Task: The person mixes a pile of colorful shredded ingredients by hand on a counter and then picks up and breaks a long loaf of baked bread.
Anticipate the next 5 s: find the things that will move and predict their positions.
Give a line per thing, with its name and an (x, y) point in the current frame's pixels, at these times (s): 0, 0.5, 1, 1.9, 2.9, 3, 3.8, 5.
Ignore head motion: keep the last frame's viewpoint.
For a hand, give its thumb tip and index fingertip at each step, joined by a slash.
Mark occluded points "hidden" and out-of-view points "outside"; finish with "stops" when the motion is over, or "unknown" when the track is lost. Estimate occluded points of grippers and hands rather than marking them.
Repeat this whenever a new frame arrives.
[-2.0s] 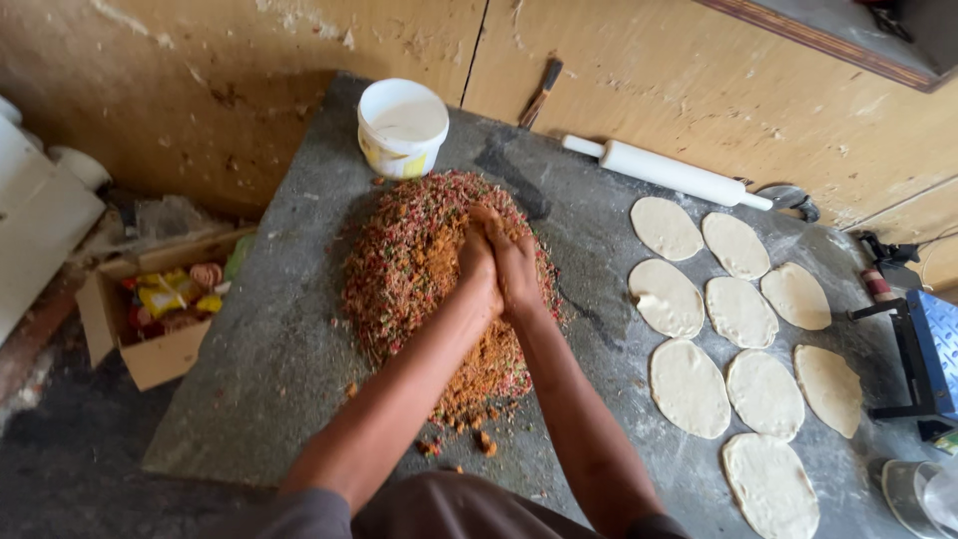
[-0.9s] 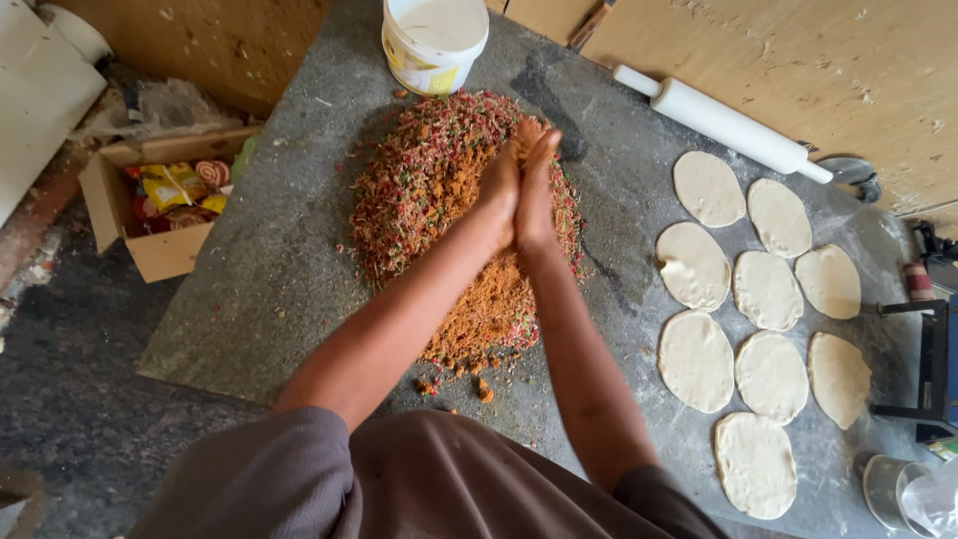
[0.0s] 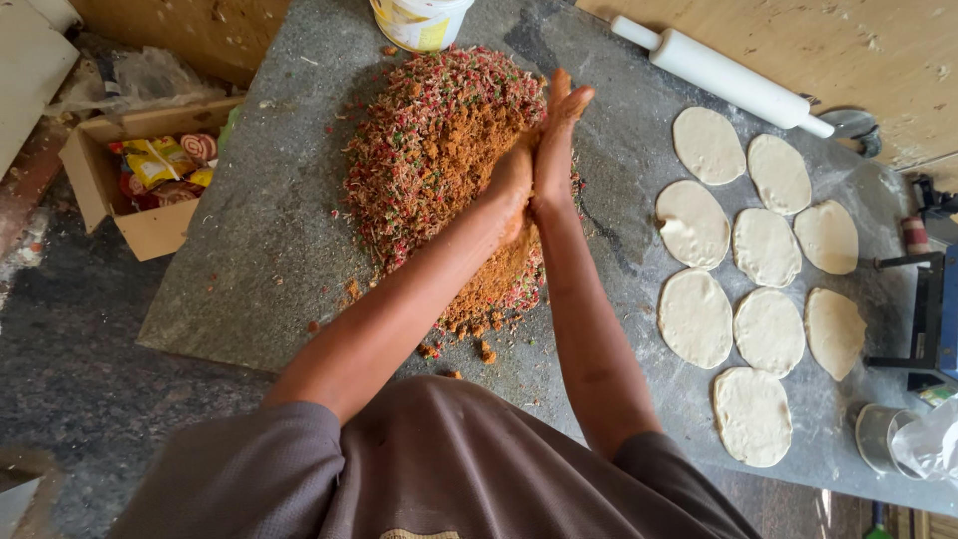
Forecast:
pile of colorful shredded filling mixture: (452, 183) (455, 190) (462, 190) (448, 174) (450, 177) (445, 176) (486, 189) (513, 160)
left hand: (529, 134)/(557, 155) (525, 138)/(553, 149) (448, 165)/(436, 160) (354, 212)/(335, 193) (360, 212)/(336, 192) (359, 201)/(345, 191) (515, 76)/(526, 116) (491, 131)/(496, 136)
right hand: (593, 99)/(571, 65) (571, 125)/(546, 91) (452, 245)/(447, 229) (442, 188)/(436, 169) (529, 122)/(513, 151) (540, 107)/(537, 144) (550, 115)/(526, 114) (517, 144)/(511, 135)

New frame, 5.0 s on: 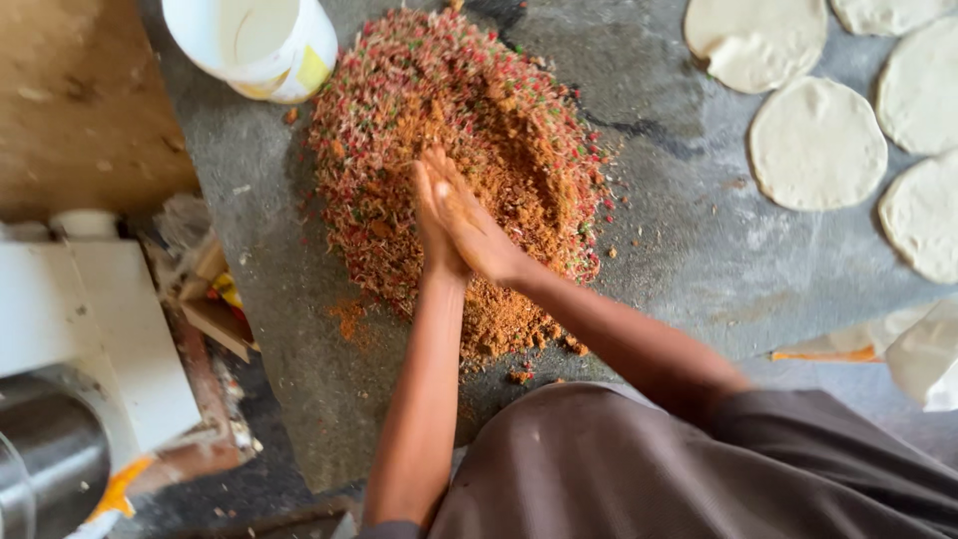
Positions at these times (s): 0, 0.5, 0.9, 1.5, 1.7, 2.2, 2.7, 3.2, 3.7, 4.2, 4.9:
pile of colorful shredded filling mixture: (457, 177) (475, 221) (472, 214) (455, 208) (445, 205) (445, 200) (453, 195) (451, 203) (448, 213) (448, 205) (435, 213)
left hand: (412, 169)/(429, 144) (431, 211)/(462, 166) (359, 285)/(344, 260) (378, 308)/(342, 295) (374, 311)/(343, 297) (372, 309)/(344, 295) (372, 307)/(345, 296) (374, 307)/(347, 297) (373, 317)/(334, 305) (308, 113)/(324, 110) (310, 123)/(299, 115)
right hand: (439, 190)/(436, 150) (456, 154)/(441, 166) (470, 355)/(461, 301) (381, 218)/(381, 168) (445, 274)/(434, 240) (408, 261)/(397, 226) (391, 229)/(395, 193) (394, 177)/(406, 135) (456, 309)/(441, 261) (458, 302)/(444, 253) (455, 185)/(440, 182)

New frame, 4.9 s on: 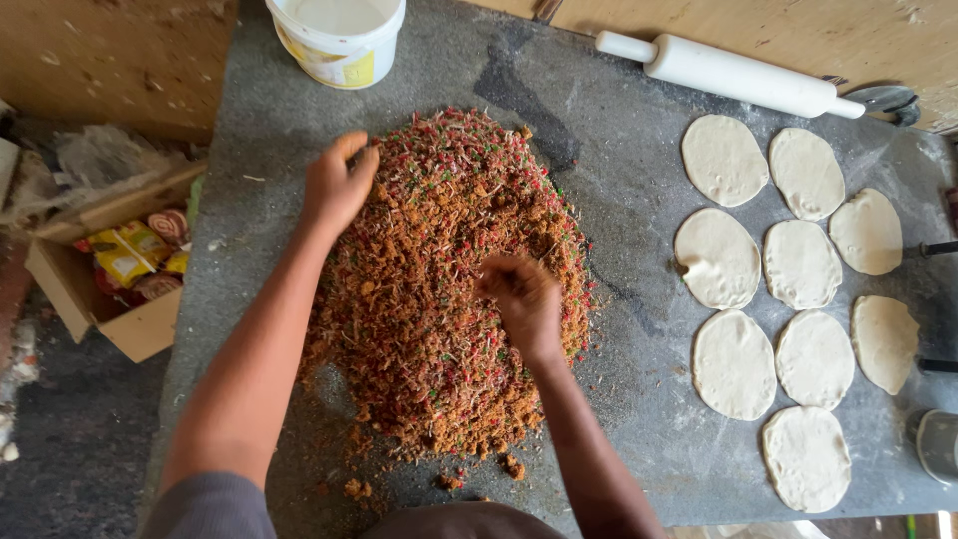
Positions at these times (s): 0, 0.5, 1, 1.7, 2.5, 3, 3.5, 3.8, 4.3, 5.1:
pile of colorful shredded filling mixture: (452, 284) (450, 289) (470, 273) (475, 318) (477, 312) (477, 326) (495, 299) (512, 324) (470, 296) (460, 296)
left hand: (374, 152)/(362, 138) (394, 182)/(359, 147) (456, 142)/(429, 119) (456, 201)/(441, 207) (425, 255)/(399, 243) (413, 308)/(386, 273) (450, 307)/(436, 294) (473, 275)/(493, 279) (315, 323)/(279, 302) (312, 339)/(274, 317)
right hand: (491, 273)/(480, 264) (509, 245)/(505, 246) (505, 124)/(485, 126) (511, 212)/(502, 208) (535, 254)/(496, 258) (598, 314)/(600, 294) (578, 315)/(541, 291) (599, 338)/(588, 284) (447, 384)/(453, 342) (439, 279)/(446, 232)

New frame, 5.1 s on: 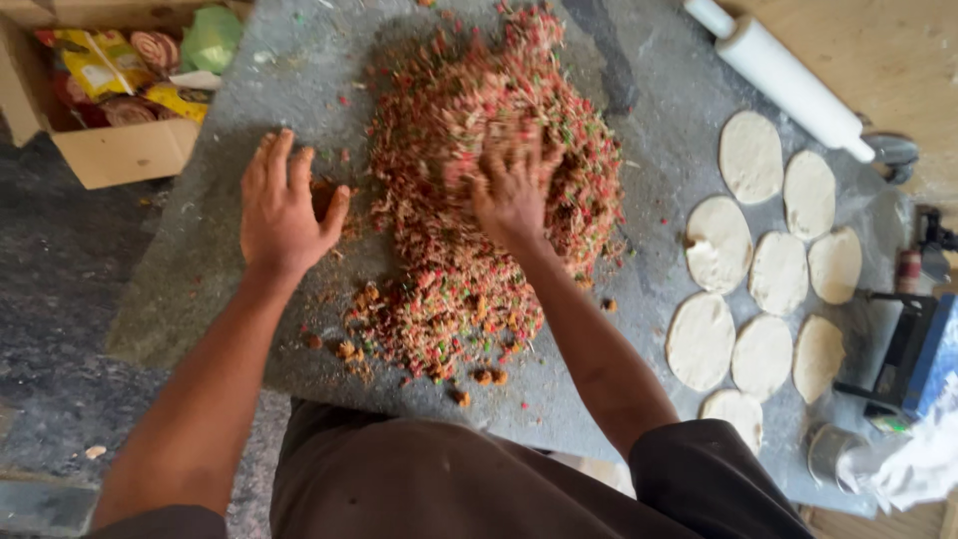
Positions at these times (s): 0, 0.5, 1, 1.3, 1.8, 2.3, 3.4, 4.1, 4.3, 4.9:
pile of colorful shredded filling mixture: (486, 195) (485, 191) (498, 195) (495, 186) (491, 196) (489, 208) (518, 232) (520, 186) (519, 184) (517, 198)
left hand: (336, 188)/(300, 152) (340, 195)/(305, 160) (342, 191)/(304, 153) (336, 193)/(302, 152) (332, 189)/(302, 150) (336, 197)/(308, 157) (338, 191)/(310, 151) (452, 61)/outside (505, 21)/outside (472, 17)/outside
right hand: (473, 170)/(492, 126) (467, 187)/(478, 161) (487, 170)/(500, 144) (447, 272)/(456, 235) (411, 236)/(440, 198) (452, 183)/(479, 179) (616, 182)/(602, 182) (637, 153)/(642, 135) (588, 68)/(585, 44) (611, 116)/(593, 105)

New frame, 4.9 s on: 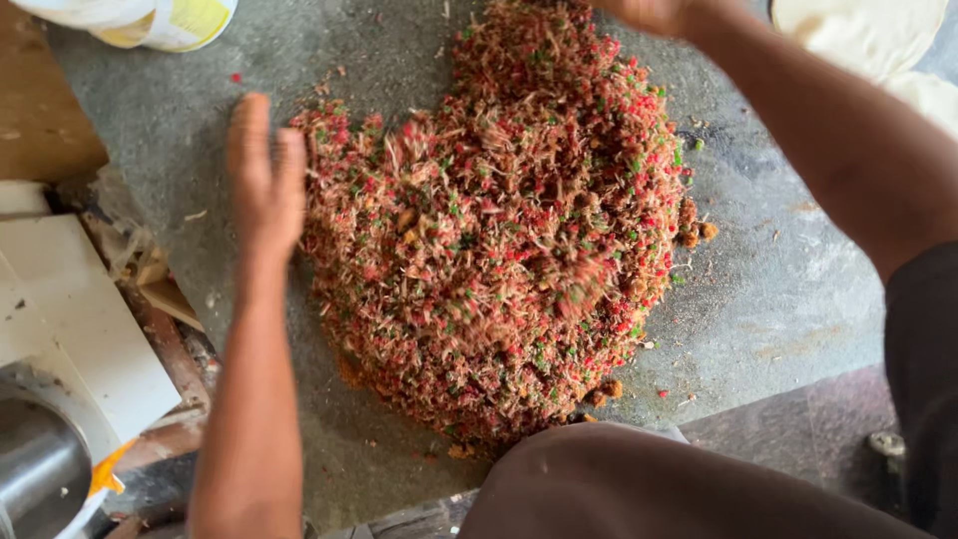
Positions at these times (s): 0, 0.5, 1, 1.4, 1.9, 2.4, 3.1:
pile of colorful shredded filling mixture: (494, 247) (491, 267) (495, 286) (514, 291) (509, 260) (561, 406) (507, 268)
left hand: (286, 130)/(257, 94) (319, 226)/(333, 177) (399, 234)/(396, 206) (381, 342)/(335, 293) (478, 279)/(430, 245) (544, 312)/(525, 317) (539, 327)/(496, 288)
right hand: (528, 58)/(505, 43) (666, 93)/(621, 107) (566, 173)/(527, 173) (678, 220)/(663, 197) (554, 281)/(551, 233) (603, 273)/(594, 237) (548, 332)/(510, 298)

